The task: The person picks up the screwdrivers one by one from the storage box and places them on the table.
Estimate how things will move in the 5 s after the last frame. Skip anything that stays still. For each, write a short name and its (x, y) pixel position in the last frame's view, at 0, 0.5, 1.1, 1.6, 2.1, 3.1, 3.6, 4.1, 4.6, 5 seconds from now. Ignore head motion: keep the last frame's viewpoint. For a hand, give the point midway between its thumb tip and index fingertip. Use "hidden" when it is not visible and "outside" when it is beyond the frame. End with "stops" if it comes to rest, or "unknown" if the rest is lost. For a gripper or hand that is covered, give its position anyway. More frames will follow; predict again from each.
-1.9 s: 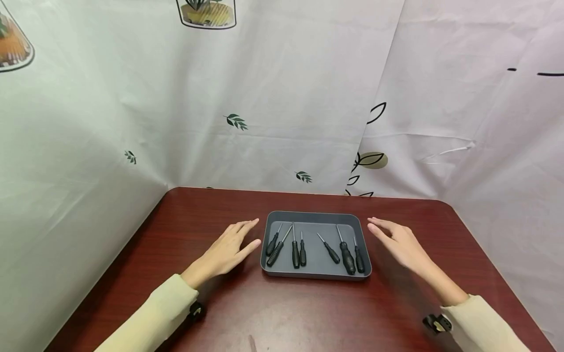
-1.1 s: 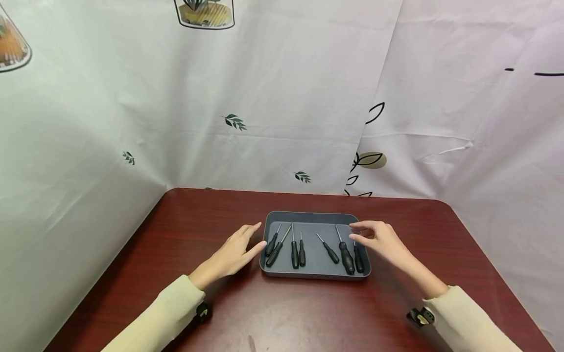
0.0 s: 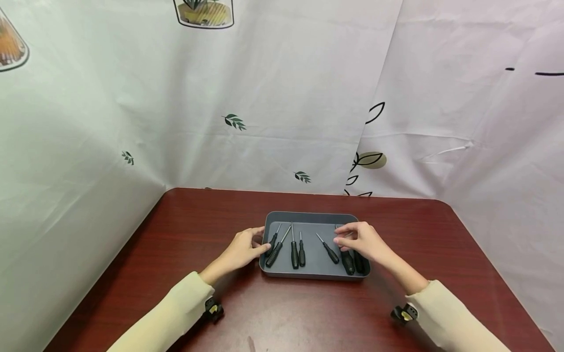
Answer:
right hand: (333, 239) (327, 240) (315, 245) (307, 248) (300, 250) (297, 254) (297, 254) (297, 254) (298, 248) (302, 248)

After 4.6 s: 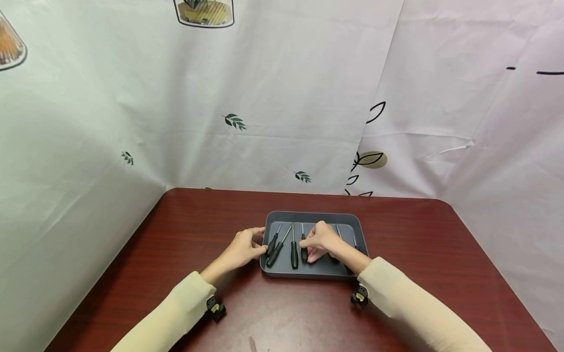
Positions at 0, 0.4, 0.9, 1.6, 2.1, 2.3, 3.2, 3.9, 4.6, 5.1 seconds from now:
short black-handled screwdriver: (304, 247) (307, 245) (310, 245) (321, 241) (332, 240) (337, 239) (358, 237) (369, 238) (372, 241) (373, 244)
right hand: (299, 248) (303, 248) (306, 247) (318, 243) (330, 241) (335, 240) (355, 238) (365, 240) (370, 243) (371, 248)

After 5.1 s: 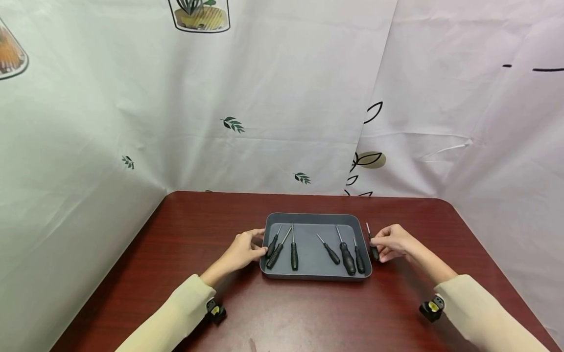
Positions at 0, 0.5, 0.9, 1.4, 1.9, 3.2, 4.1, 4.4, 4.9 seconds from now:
right hand: (371, 248) (372, 251) (372, 252) (374, 253) (373, 253) (375, 239) (350, 229) (337, 231) (317, 237)

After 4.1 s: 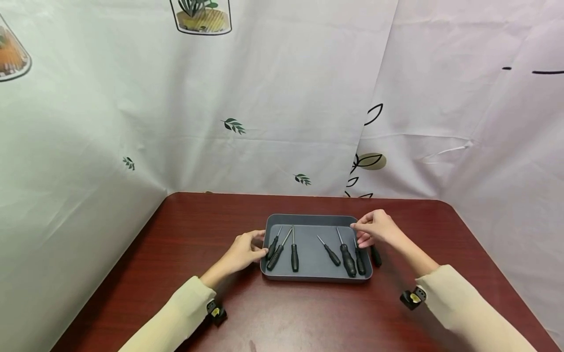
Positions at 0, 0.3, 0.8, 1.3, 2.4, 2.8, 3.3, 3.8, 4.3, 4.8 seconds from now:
right hand: (350, 231) (338, 233) (317, 238) (307, 245) (290, 258) (289, 258) (289, 258) (291, 257) (295, 255) (296, 252)

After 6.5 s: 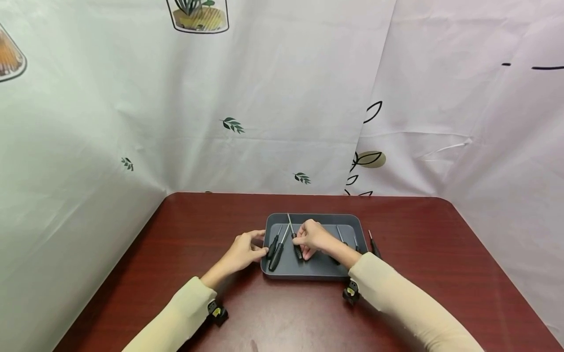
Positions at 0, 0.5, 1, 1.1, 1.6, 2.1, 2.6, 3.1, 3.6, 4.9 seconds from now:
long black-handled screwdriver: (295, 242) (296, 237) (297, 233) (297, 231) (299, 231) (305, 231) (313, 231) (325, 231) (337, 229) (358, 228)
right hand: (291, 245) (291, 241) (293, 237) (293, 237) (296, 235) (302, 235) (311, 235) (322, 235) (334, 233) (355, 231)

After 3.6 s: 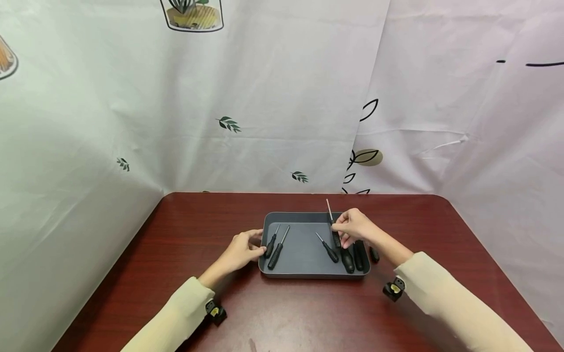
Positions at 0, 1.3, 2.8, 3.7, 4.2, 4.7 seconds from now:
long black-handled screwdriver: (334, 228) (355, 227) (390, 244) (389, 248) stops
right hand: (331, 231) (352, 229) (389, 248) stops

